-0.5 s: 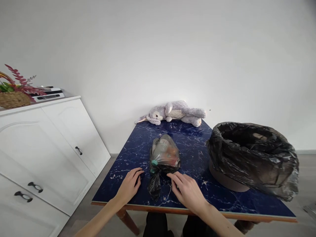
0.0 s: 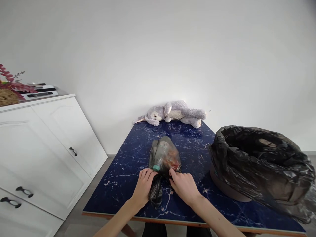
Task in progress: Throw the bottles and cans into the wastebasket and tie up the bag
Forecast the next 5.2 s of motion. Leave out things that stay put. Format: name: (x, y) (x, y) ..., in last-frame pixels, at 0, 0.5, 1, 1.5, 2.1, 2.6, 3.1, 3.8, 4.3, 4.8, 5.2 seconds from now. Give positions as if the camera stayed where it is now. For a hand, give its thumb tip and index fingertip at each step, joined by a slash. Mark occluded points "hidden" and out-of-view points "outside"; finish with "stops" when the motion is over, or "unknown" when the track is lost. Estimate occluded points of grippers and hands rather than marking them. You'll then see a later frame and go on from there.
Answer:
translucent black plastic bag: (163, 161) (169, 161) (171, 165) (168, 166) (161, 167) (165, 168) (170, 165) (182, 164) (169, 170) (163, 172) (163, 178)
left hand: (153, 183)/(159, 176) (149, 176)/(151, 173) (157, 182)/(160, 181) (154, 183)/(156, 180) (139, 171)/(146, 169) (155, 184)/(158, 180) (159, 165)/(159, 160) (171, 155)/(173, 152) (148, 146)/(149, 144) (145, 149)/(145, 145) (141, 150)/(137, 145)
right hand: (173, 178)/(171, 176) (197, 172)/(199, 176) (182, 189)/(187, 186) (169, 197)/(170, 197) (176, 187)/(176, 179) (183, 182)/(182, 174) (184, 180)/(186, 171) (175, 186)/(175, 172) (188, 207)/(185, 210) (167, 213)/(166, 209) (166, 212)/(163, 209)

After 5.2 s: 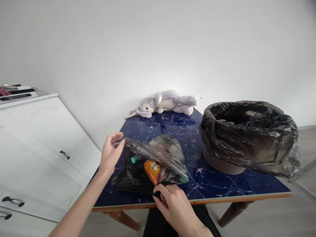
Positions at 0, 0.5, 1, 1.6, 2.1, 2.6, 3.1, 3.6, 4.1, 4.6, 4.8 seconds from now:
translucent black plastic bag: (153, 165) (152, 166) (148, 164) (159, 152) (156, 156) (151, 160) stops
orange soda can: (152, 171) (155, 174) (146, 170) (156, 153) (139, 164) (110, 169) (100, 151) (111, 147) stops
left hand: (126, 138)/(122, 135) (154, 184)/(159, 172) (152, 171)/(150, 162) (165, 156)/(163, 144) (142, 171)/(143, 163) (105, 169)/(111, 164) (102, 153)/(103, 151) (119, 149)/(108, 146) (121, 151)/(109, 147) (114, 164)/(113, 160) (123, 163)/(125, 162)
right hand: (158, 197)/(154, 195) (178, 189)/(173, 185) (178, 156)/(182, 144) (177, 146)/(181, 136) (180, 146)/(181, 138) (179, 146)/(180, 139) (183, 144)/(179, 139) stops

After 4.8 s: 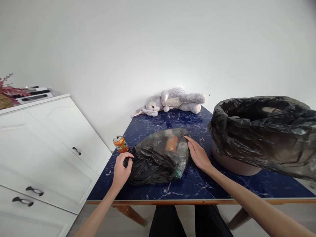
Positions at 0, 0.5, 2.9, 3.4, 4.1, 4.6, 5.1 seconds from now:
orange soda can: (171, 144) (171, 144) hidden (137, 153) (107, 156) (111, 153) (111, 152)
left hand: (130, 159)/(133, 158) (147, 159)/(155, 153) unknown

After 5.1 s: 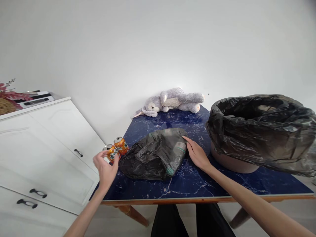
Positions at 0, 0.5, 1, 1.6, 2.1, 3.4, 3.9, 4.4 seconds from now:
translucent black plastic bag: (154, 155) (157, 154) (157, 154) (157, 155) (157, 156) (159, 163) (158, 168) (155, 168)
clear water bottle with teal cap: (176, 157) (176, 157) (176, 157) (176, 159) (175, 159) (168, 174) (117, 176) (90, 172)
left hand: (118, 155)/(109, 151) (144, 164)/(152, 158) (160, 157)/(165, 155) (173, 178)/(171, 163) (169, 177)/(176, 171) (155, 193)/(157, 186) (104, 174)/(101, 168) (85, 163)/(76, 160)
right hand: (188, 143)/(183, 137) (188, 143)/(183, 137) (188, 143)/(183, 137) (188, 143)/(183, 137) (188, 143)/(183, 137) (193, 142)/(195, 138) (192, 144)/(192, 139) (192, 145)/(191, 141)

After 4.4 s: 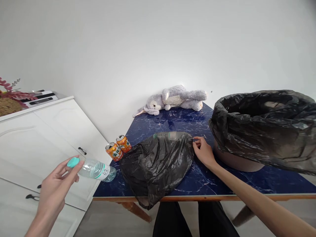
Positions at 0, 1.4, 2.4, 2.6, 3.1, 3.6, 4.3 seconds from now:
translucent black plastic bag: (157, 166) (157, 165) (161, 157) (160, 155) (160, 151) (160, 155) (157, 170)
clear water bottle with teal cap: (94, 169) (103, 159) stops
clear water bottle with teal cap: (170, 137) (170, 137) (170, 137) (170, 137) (170, 137) (168, 139) (136, 152)
left hand: (88, 160)/(80, 158) (101, 162)/(98, 163) (159, 144)/(157, 131) (159, 142)/(156, 130) (160, 138)/(155, 127) (156, 143)/(152, 129) (128, 149)/(127, 149)

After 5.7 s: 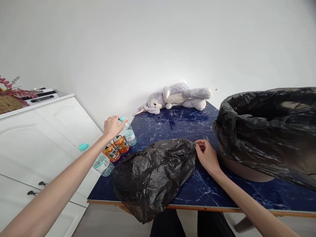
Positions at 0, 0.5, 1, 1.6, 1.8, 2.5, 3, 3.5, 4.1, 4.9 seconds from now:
translucent black plastic bag: (154, 175) (154, 176) (157, 179) (156, 184) (158, 183) (162, 183) (160, 181) (162, 175) (165, 172) (165, 169)
left hand: (127, 118)/(122, 121) (130, 121)/(127, 115) (152, 184)/(142, 184) (160, 190)/(162, 170) (163, 178)/(162, 166) (148, 183)/(152, 169) (135, 202)/(150, 195) (133, 160)/(136, 155) (166, 170)/(167, 157) (131, 181)/(135, 170)
right hand: (196, 144)/(196, 144) (196, 144)/(197, 144) (200, 145)/(199, 143) (174, 155)/(170, 147) (167, 165)/(167, 153) (181, 172)/(180, 157) (192, 203)/(183, 175) (196, 172)/(195, 174) (179, 172)/(178, 158) (149, 197)/(149, 176)

